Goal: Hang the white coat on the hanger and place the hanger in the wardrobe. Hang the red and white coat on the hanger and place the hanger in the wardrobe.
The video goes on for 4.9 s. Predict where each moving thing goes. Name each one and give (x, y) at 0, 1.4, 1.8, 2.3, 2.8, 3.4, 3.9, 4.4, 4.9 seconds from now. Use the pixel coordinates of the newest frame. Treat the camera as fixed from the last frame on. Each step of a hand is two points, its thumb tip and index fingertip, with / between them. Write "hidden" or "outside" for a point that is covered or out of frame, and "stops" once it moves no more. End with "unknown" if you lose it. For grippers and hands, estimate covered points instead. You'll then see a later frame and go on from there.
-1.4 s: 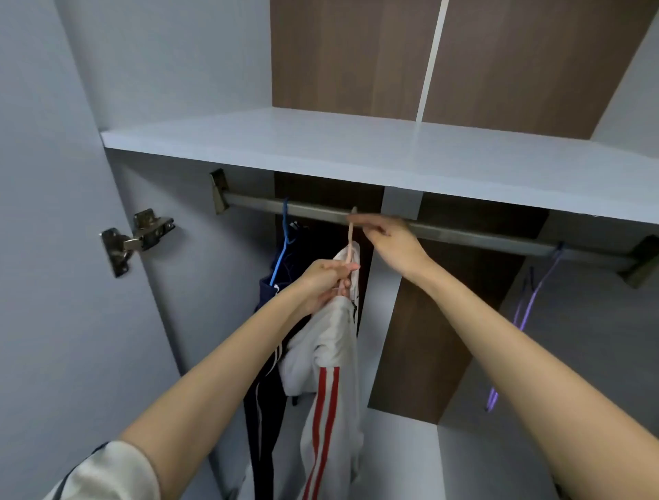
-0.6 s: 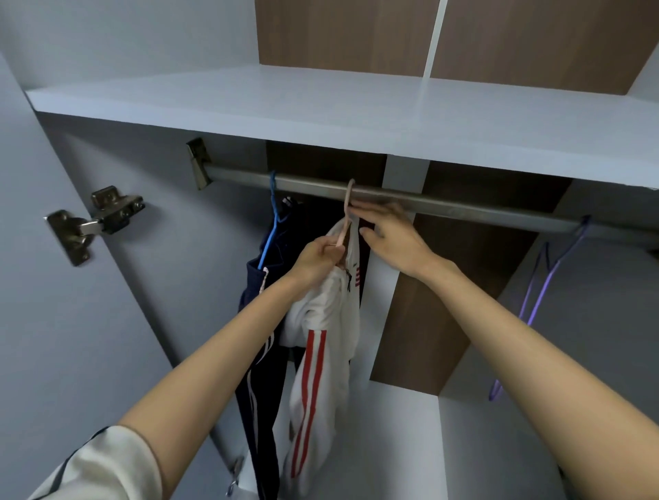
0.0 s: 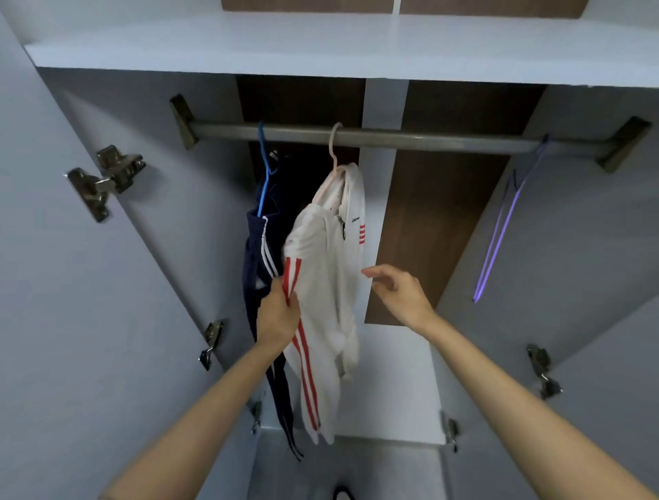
white jacket with red stripes: (324, 294) (302, 262) (315, 281) (319, 278) (323, 288) stops
purple hanger: (505, 222) (505, 222) (505, 222) (505, 222) (505, 222) (505, 222) (510, 232) (540, 306) outside
left hand: (290, 292)/(289, 281) (292, 340)/(290, 341) (287, 345)/(287, 349) (314, 371)/(299, 362) (370, 316)/(373, 305) (420, 218)/(424, 208) (441, 218)/(443, 207) (446, 283)/(448, 251) outside
right hand: (377, 284)/(361, 273) (337, 371)/(335, 368) (372, 418)/(370, 420) (381, 406)/(378, 405) (441, 342)/(430, 337) (486, 237)/(507, 229) (530, 208)/(523, 206) (581, 321)/(562, 320) outside

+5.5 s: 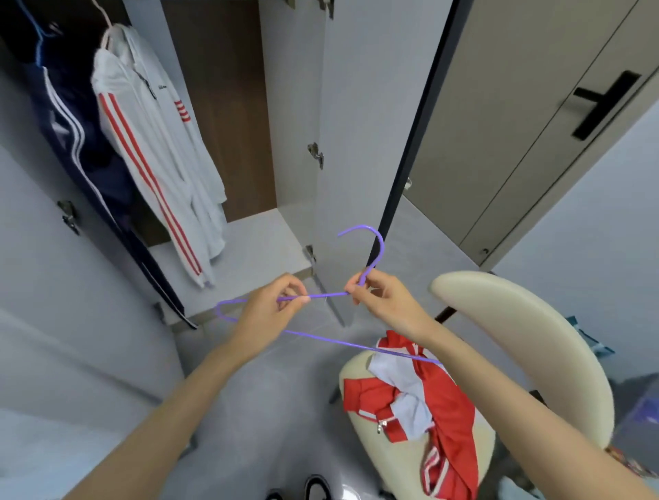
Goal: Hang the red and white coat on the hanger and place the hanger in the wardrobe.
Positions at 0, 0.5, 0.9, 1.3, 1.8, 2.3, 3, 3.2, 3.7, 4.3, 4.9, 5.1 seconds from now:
purple hanger: (340, 309) (386, 389) (433, 394) (454, 397) (486, 432) (476, 437) (478, 426) (478, 435) (479, 427) (526, 458) (490, 386) (483, 372)
red and white jacket: (417, 407) (417, 407) (417, 407) (417, 407) (430, 416) (444, 465) (447, 472) (441, 463) (438, 453) (450, 480) (452, 475) (452, 474)
left hand: (306, 298)/(303, 298) (320, 368)/(330, 358) (371, 399)/(380, 392) (404, 412)/(407, 399) (414, 430)/(411, 403) (402, 477)/(410, 482) (407, 432)/(381, 412) (413, 444)/(379, 419) (407, 442)/(404, 441) outside outside/(457, 492) outside/(463, 492)
right hand: (349, 288)/(351, 294) (383, 376)/(390, 385) (436, 388)/(442, 399) (461, 396)/(459, 399) (501, 447)/(495, 444) (462, 458)/(480, 448) (464, 460)/(491, 458) (472, 472)/(490, 463) (488, 444)/(500, 461) (527, 454)/(542, 473) (524, 410)/(541, 429) (513, 395)/(528, 416)

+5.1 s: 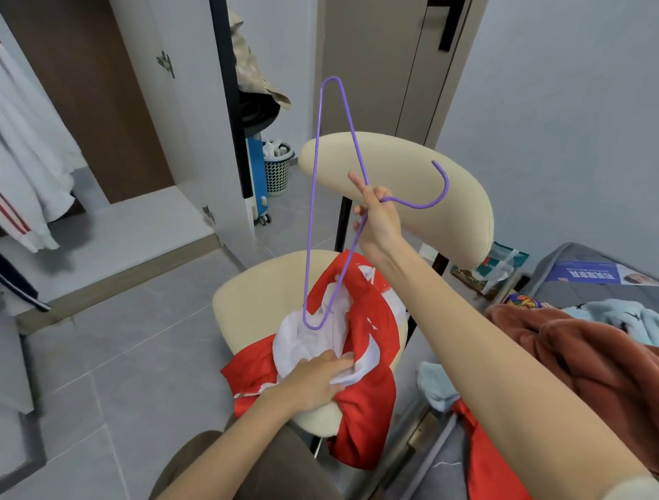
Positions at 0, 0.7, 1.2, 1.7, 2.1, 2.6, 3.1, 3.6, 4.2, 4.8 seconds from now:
purple hanger: (345, 204) (358, 255) (391, 277) (324, 239) (261, 218) (172, 211) (3, 173) outside (201, 135) outside
red and white jacket: (335, 348) (329, 354) (326, 366) (317, 347) (280, 338) (207, 325) (93, 336) (75, 375) (177, 361) (261, 280)
left hand: (344, 381)/(352, 368) (297, 298)/(318, 290) (316, 310)/(302, 280) (287, 281)/(289, 280) (204, 268)/(216, 266) (90, 259)/(103, 250) outside outside (223, 262)/(230, 258) (140, 147)/(87, 43)
right hand: (364, 192)/(379, 201) (363, 264)/(376, 259) (369, 295)/(381, 303) (357, 261)/(363, 259) (327, 318)/(322, 276) (327, 220)/(313, 199) (58, 77)/(28, 84) (86, 116)/(98, 171) (181, 146)/(196, 161) outside

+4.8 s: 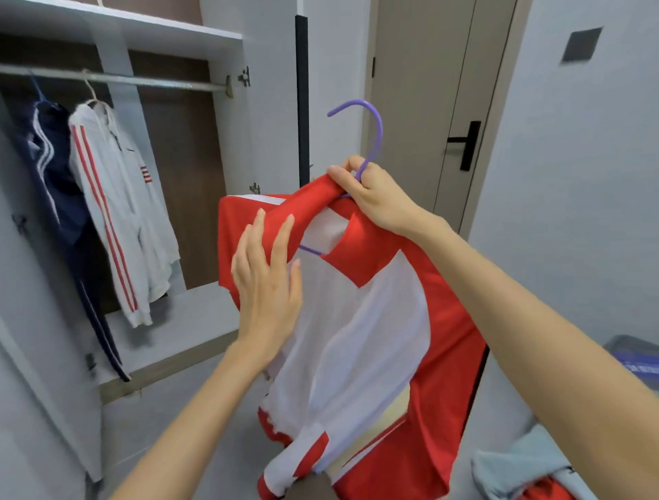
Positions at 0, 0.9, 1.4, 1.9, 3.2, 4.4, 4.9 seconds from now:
purple hanger: (352, 191) (399, 270) (403, 328) (408, 330) stops
red and white jacket: (355, 335) (389, 364) (367, 404) (369, 404) (366, 398) (375, 401) (379, 404)
left hand: (292, 258)/(283, 214) (377, 304)/(383, 295) (357, 382)/(357, 366) (354, 396)/(356, 379) (356, 322)/(356, 320) (321, 436)/(328, 439) (361, 476)/(335, 436)
right hand: (329, 167)/(345, 188) (384, 269)/(399, 283) (396, 324)/(404, 338) (406, 356)/(404, 363) (429, 340)/(414, 336) (392, 441)/(383, 426) (444, 483)/(435, 469)

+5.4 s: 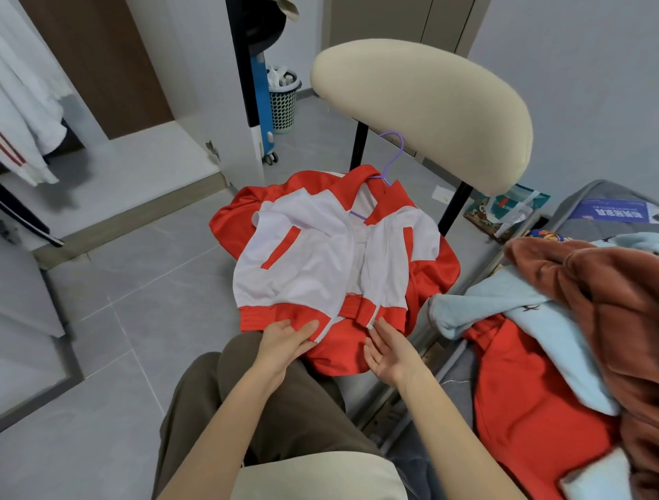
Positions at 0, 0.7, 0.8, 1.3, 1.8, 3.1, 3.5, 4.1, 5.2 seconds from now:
left hand: (317, 321)/(299, 317) (309, 316)/(307, 310) (306, 315)/(302, 306) (306, 311)/(300, 300) (317, 318)/(309, 308) (318, 319)/(310, 324) (320, 324)/(312, 324) (325, 329)/(314, 332) (324, 335)/(315, 340)
right hand: (373, 316)/(367, 322) (351, 320)/(344, 329) (354, 327)/(348, 337) (326, 320)/(335, 338) (329, 340)/(331, 347) (321, 341)/(322, 343) (330, 343)/(329, 349) (328, 338)/(331, 340) (345, 309)/(344, 313)

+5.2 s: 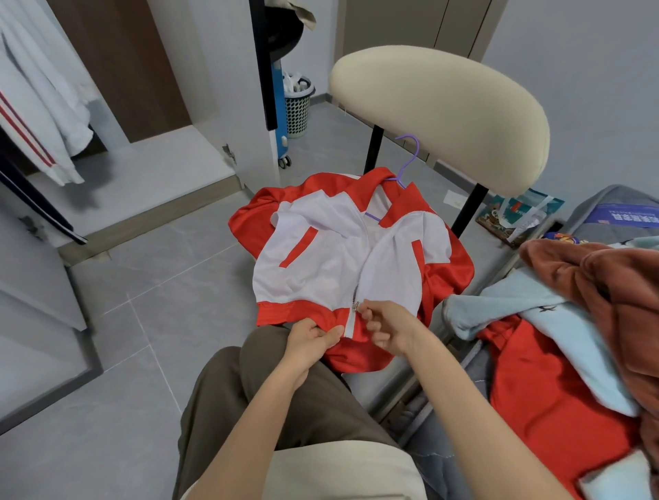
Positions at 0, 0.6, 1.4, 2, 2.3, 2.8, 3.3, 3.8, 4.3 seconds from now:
purple hanger: (396, 180) (396, 180) (396, 180) (396, 180) (396, 180) (396, 180) (416, 192) (413, 195) (378, 78)
red and white jacket: (353, 266) (356, 261) (359, 264) (359, 272) (361, 274) (352, 276) (349, 273) (346, 278) (357, 227)
left hand: (342, 331)/(333, 335) (374, 290)/(349, 293) (388, 240)/(364, 239) (344, 290)/(325, 290) (379, 236)/(367, 242) (335, 286)/(330, 288) (342, 284)/(332, 290) (349, 278)/(332, 286) (339, 180)/(321, 161)
right hand: (362, 306)/(362, 310) (376, 261)/(383, 271) (392, 209)/(397, 212) (396, 207)/(400, 208) (406, 211)/(408, 211) (418, 220)/(412, 224) (415, 224)/(407, 223) (409, 236)/(421, 235) (376, 129)/(384, 126)

